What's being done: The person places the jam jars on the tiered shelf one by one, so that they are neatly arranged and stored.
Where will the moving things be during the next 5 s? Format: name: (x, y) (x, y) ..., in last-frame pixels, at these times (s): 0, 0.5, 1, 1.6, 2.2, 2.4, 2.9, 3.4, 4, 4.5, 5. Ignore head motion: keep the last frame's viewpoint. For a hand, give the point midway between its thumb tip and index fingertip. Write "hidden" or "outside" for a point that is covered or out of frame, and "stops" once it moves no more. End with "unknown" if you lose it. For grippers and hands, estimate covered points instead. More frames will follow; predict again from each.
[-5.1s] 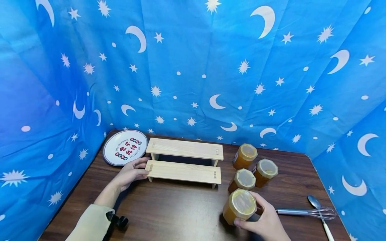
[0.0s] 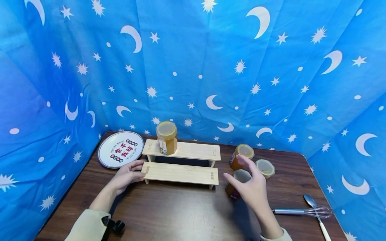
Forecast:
jam jar with dark red label: (238, 183) (238, 183) (241, 182) (240, 183) (239, 181) (239, 179) (238, 169) (227, 154) (213, 142) (206, 140) (205, 140)
right hand: (233, 164) (245, 174) (243, 179) (240, 182) (240, 181) (240, 179) (237, 169) (227, 155) (213, 142) (206, 139) (206, 139)

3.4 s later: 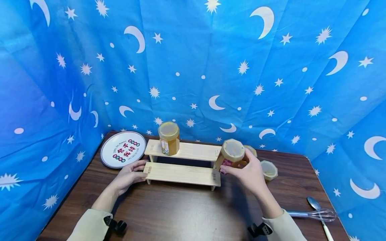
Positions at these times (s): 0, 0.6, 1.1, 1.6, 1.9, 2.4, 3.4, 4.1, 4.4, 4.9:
jam jar with dark red label: (229, 155) (215, 143) (208, 141) stops
right hand: (229, 156) (216, 143) (209, 140) (208, 140) (209, 140) (217, 142) (271, 159) (269, 172) (266, 174) (265, 174)

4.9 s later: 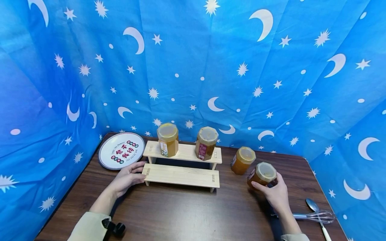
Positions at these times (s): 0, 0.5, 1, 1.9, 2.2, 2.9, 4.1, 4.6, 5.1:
amber jam jar with pale lid: (262, 176) (262, 177) (260, 179) (224, 178) (209, 175) (182, 169) (166, 167) stops
right hand: (264, 175) (264, 175) (262, 176) (225, 176) (210, 174) (182, 167) (166, 165) (169, 166) (180, 170)

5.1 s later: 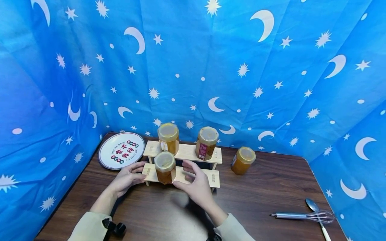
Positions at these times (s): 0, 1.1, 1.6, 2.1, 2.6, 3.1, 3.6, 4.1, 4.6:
orange jam jar with golden lid: (243, 161) (243, 161) (243, 161) (244, 160) (244, 160) (243, 162) (242, 167) (235, 170) (220, 171)
right hand: (181, 170) (233, 173) (247, 169) (246, 161) (246, 159) (245, 161) (244, 164) (236, 167) (221, 168)

